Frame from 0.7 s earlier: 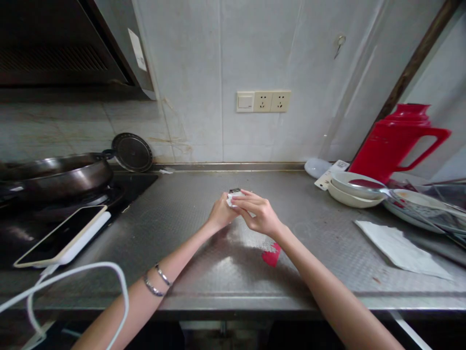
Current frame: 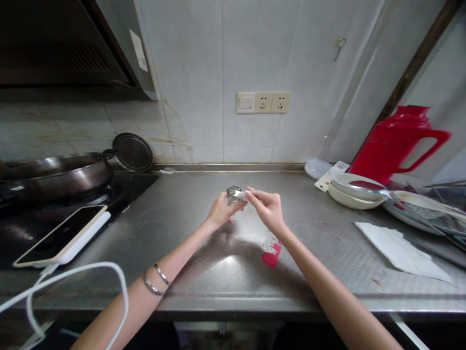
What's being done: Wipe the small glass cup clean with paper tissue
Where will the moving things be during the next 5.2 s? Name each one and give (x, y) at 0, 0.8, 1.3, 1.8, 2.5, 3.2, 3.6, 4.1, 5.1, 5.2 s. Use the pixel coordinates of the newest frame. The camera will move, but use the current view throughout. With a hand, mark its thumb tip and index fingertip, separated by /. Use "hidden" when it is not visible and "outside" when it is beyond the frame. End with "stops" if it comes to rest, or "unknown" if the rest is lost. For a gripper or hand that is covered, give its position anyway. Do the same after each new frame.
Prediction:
small clear glass cup: (234, 195) (236, 197) (238, 199) (241, 201) (235, 198) (234, 197) (237, 201) (233, 202) stops
small folded white paper tissue: (241, 195) (241, 186) (244, 186) (242, 189) (234, 199) (248, 189) (245, 190) (238, 195) (245, 205) (246, 204)
left hand: (247, 202)/(236, 197) (242, 193)/(242, 207) (252, 216)/(241, 192) (254, 215)/(243, 197) (248, 211)/(246, 207) (248, 209)/(233, 191) (247, 216)/(234, 190) (234, 191)/(239, 201) (227, 188)/(248, 204) (228, 189)/(247, 207)
right hand: (248, 195)/(242, 197) (236, 209)/(236, 184) (247, 188)/(238, 188) (247, 194)/(237, 191) (237, 209)/(228, 210) (253, 187)/(249, 194) (245, 190)/(244, 204) (240, 200)/(233, 196) (250, 224)/(240, 213) (252, 223)/(241, 213)

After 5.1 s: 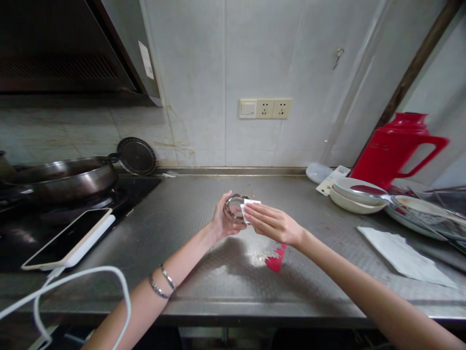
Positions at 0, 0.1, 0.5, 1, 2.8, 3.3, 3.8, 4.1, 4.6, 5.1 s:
small folded white paper tissue: (249, 209) (250, 208) (252, 190) (229, 201) (237, 203) (231, 209) (233, 207) (235, 205) (241, 201) (243, 203)
left hand: (231, 192)/(252, 208) (232, 193)/(251, 212) (235, 194)/(254, 222) (235, 195)/(240, 219) (219, 197)/(234, 206) (225, 199)/(239, 207) (231, 200)/(238, 217) (231, 198)/(239, 219) (229, 197)/(245, 213) (224, 195)/(243, 207)
right hand: (255, 228)/(245, 218) (256, 227)/(246, 217) (258, 191)/(252, 192) (237, 213)/(226, 207) (244, 217)/(231, 210) (236, 225)/(225, 219) (242, 220)/(230, 213) (243, 216)/(233, 208) (249, 210)/(239, 204) (250, 212)/(240, 207)

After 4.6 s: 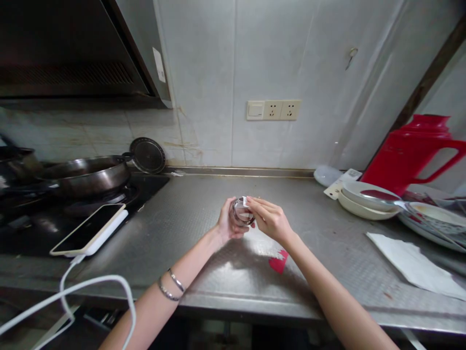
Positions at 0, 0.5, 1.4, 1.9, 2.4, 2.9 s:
small clear glass cup: (242, 212) (237, 208) (231, 204) (232, 204) (243, 210) (245, 212)
small folded white paper tissue: (246, 201) (248, 203) (242, 209) (235, 210) (234, 210) (253, 202)
left hand: (234, 197)/(250, 214) (230, 195)/(248, 208) (222, 197)/(240, 202) (224, 198)/(238, 204) (235, 199)/(240, 215) (238, 197)/(254, 213)
right hand: (254, 210)/(244, 204) (255, 213)/(245, 207) (245, 224)/(235, 217) (241, 224)/(230, 217) (243, 221)/(231, 214) (257, 204)/(249, 201)

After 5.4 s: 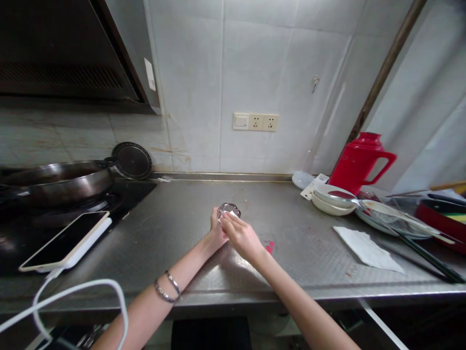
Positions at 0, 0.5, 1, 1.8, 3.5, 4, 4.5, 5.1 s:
small clear glass cup: (229, 213) (231, 217) (235, 223) (236, 219) (224, 213) (230, 213) (233, 225) (232, 219)
small folded white paper tissue: (227, 216) (226, 214) (225, 211) (231, 207) (226, 215) (228, 202) (222, 213) (234, 207)
left hand: (221, 207)/(226, 218) (227, 206)/(235, 219) (235, 208)/(247, 227) (229, 204)/(246, 222) (213, 207)/(220, 213) (226, 205)/(237, 216) (235, 212)/(239, 225) (230, 204)/(244, 221)
right hand: (226, 228)/(219, 221) (231, 212)/(225, 212) (232, 216)/(224, 215) (239, 210)/(231, 211) (228, 224)/(223, 227) (234, 210)/(226, 203) (232, 223)/(221, 222) (246, 213)/(232, 211)

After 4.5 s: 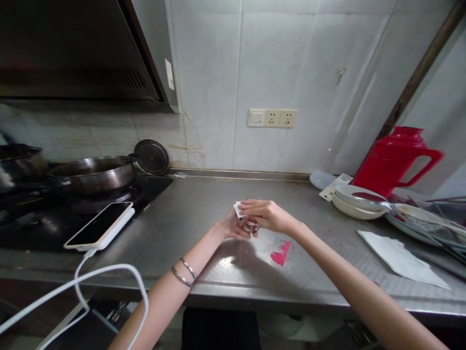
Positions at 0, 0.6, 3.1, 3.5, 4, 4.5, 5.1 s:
small clear glass cup: (248, 221) (247, 214) hidden (251, 215) (248, 210) (240, 205) (240, 202)
small folded white paper tissue: (238, 208) (249, 202) (248, 213) (263, 197) (249, 202) (247, 207) (260, 194)
left hand: (250, 208)/(255, 221) (245, 200)/(260, 217) unknown
right hand: (248, 218)/(237, 216) (262, 209)/(248, 206) (257, 224)/(243, 219) (270, 208)/(261, 201) (262, 209)/(246, 206) (252, 218)/(246, 217) (265, 188)/(260, 190)

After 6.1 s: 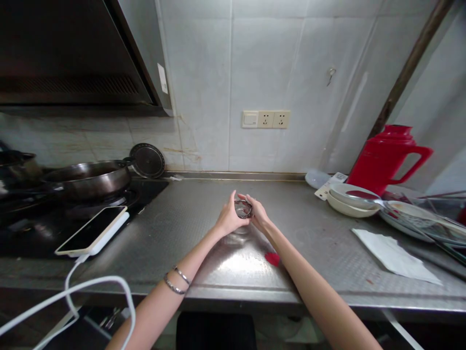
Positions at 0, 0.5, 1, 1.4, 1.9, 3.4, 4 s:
left hand: (250, 221)/(236, 191) (254, 219)/(247, 192) (253, 212)/(237, 192) (254, 219)/(243, 197) (252, 211)/(236, 197) (250, 211)/(233, 196) (253, 216)/(242, 201)
right hand: (246, 196)/(239, 196) (252, 193)/(243, 194) (251, 194)/(244, 192) (255, 192)/(246, 192) (251, 193)/(244, 190) stops

